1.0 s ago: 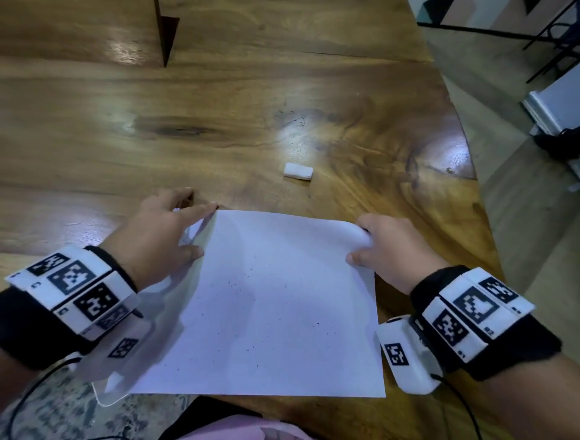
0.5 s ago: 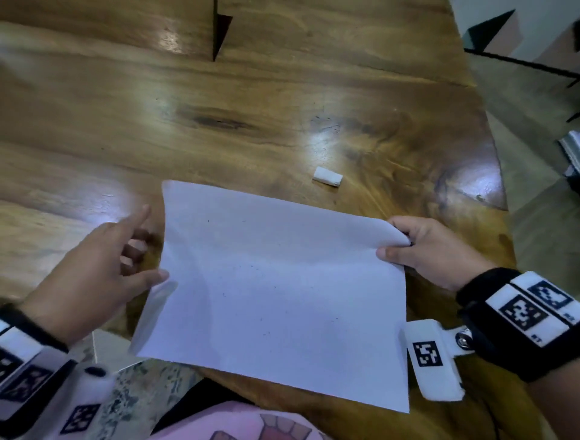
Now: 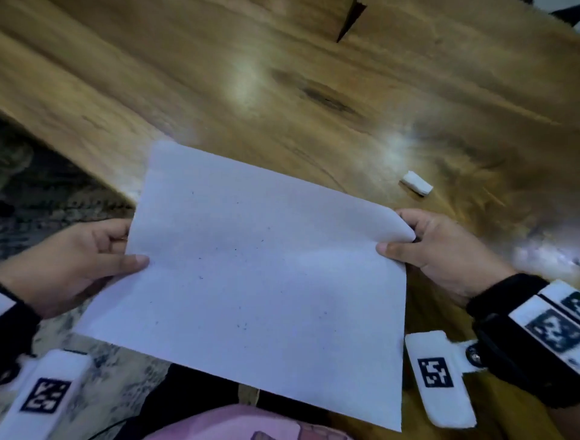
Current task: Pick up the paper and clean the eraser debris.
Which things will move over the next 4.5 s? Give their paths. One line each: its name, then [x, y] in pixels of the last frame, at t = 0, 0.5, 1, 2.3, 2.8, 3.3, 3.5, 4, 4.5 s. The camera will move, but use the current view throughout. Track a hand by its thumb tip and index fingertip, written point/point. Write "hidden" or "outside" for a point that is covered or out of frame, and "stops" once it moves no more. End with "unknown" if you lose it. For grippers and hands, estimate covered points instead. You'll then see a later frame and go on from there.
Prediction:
white sheet of paper: [261, 277] outside [65, 314] [118, 289] [115, 287] [108, 294] [104, 295] [106, 289] [110, 292]
right hand: [376, 247]/[368, 234] [131, 229]/[127, 223] [142, 249]/[137, 229] [120, 298]/[127, 281] [150, 287]/[154, 272] [154, 280]/[160, 265] [178, 277]/[190, 263] [132, 269]/[142, 248] [159, 271]/[171, 256]

